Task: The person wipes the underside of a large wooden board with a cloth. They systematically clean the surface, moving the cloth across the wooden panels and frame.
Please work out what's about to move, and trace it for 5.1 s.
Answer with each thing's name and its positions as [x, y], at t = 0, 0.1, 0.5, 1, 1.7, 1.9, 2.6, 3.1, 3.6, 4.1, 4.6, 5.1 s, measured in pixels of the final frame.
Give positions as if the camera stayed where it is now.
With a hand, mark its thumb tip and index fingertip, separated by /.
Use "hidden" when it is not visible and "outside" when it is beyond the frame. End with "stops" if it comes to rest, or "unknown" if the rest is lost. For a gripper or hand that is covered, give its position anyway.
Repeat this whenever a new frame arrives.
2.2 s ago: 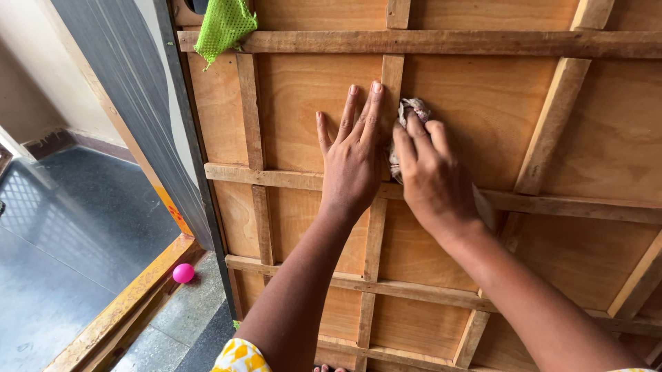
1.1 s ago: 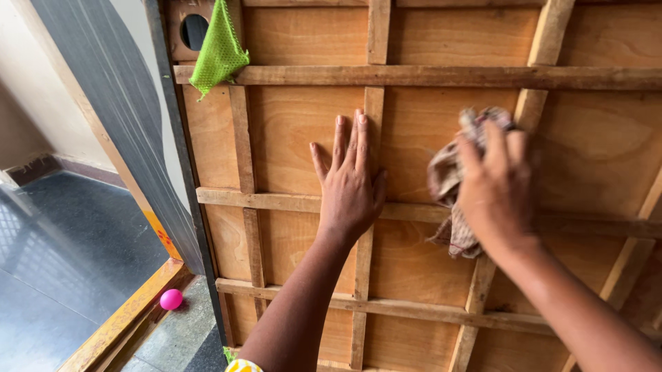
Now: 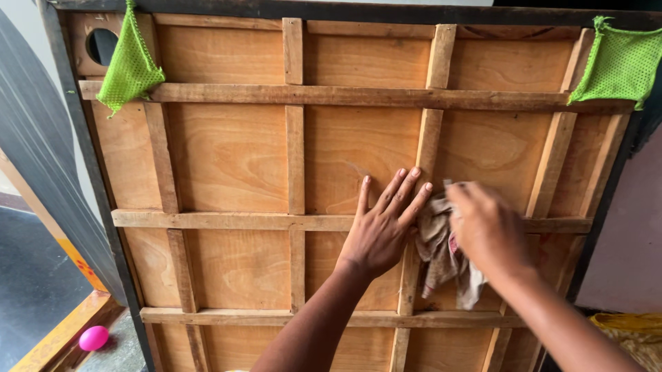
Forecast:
beige and pink patterned cloth: [445, 246] [464, 242] [452, 239] [479, 244] [443, 185] [462, 200] [472, 187] [497, 204] [458, 242] [380, 242] [335, 89] [330, 96]
left hand: [411, 222]/[429, 182] [408, 224]/[430, 182] [409, 225]/[429, 182] [400, 222]/[418, 174] [420, 233]/[408, 175] [421, 235]/[404, 177] [412, 235]/[403, 180] [391, 245]/[414, 193] [388, 278]/[406, 218] [305, 274]/[315, 244] [275, 250]/[279, 186] [274, 245]/[283, 209]
right hand: [457, 204]/[452, 191] [492, 207]/[490, 196] [465, 209]/[454, 201] [492, 207]/[484, 195] [445, 175]/[445, 168] [487, 152]/[484, 145] [486, 157]/[485, 140] [527, 182]/[523, 172] [479, 222]/[477, 211] [417, 216]/[410, 188] [341, 52]/[340, 3] [328, 50]/[323, 36]

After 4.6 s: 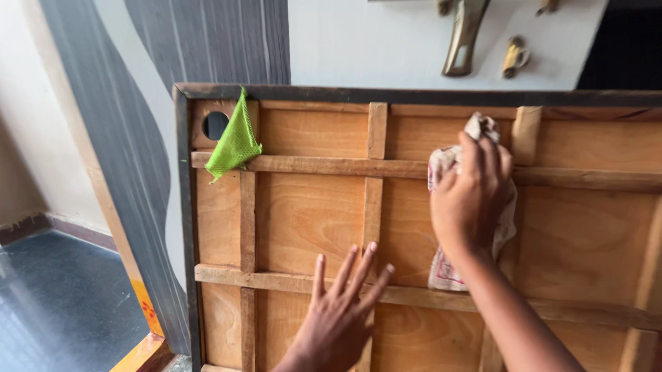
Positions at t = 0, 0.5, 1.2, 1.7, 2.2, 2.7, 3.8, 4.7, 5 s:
beige and pink patterned cloth: [450, 191] [438, 193] [468, 207] [441, 217] [431, 210] [445, 214] [457, 215] [416, 201] [444, 204]
left hand: [374, 324]/[386, 264] [368, 319]/[382, 284] [351, 295]/[368, 253] [353, 301]/[368, 256] [333, 232]/[320, 199] [328, 229]/[316, 198] stops
right hand: [457, 164]/[461, 132] [438, 158]/[437, 149] [477, 173]/[472, 157] [445, 175]/[439, 158] [410, 183]/[407, 157] [447, 169]/[442, 150] [467, 169]/[464, 148] [419, 175]/[411, 154] [453, 163]/[452, 151]

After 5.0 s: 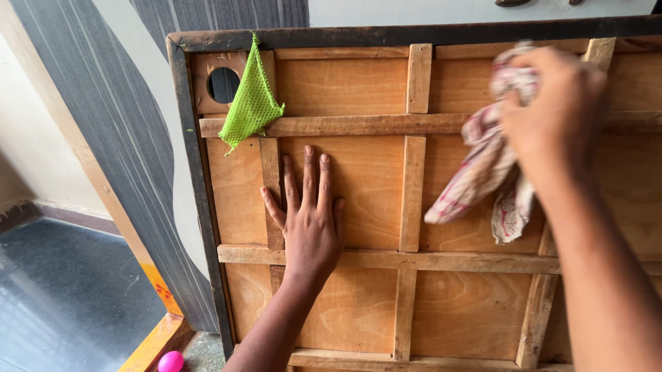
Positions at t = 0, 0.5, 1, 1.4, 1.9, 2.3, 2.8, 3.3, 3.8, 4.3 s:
beige and pink patterned cloth: [494, 150] [456, 153] [470, 147] [517, 155] [456, 150] [502, 143] [527, 158] [476, 157] [462, 174] [519, 183]
right hand: [511, 91]/[514, 72] [462, 104]/[460, 89] [474, 104]/[472, 87] [540, 93]/[540, 70] [463, 110]/[453, 83] [516, 97]/[512, 75] [542, 97]/[538, 72] [473, 126]/[470, 93] [456, 134]/[446, 105] [506, 141]/[506, 107]

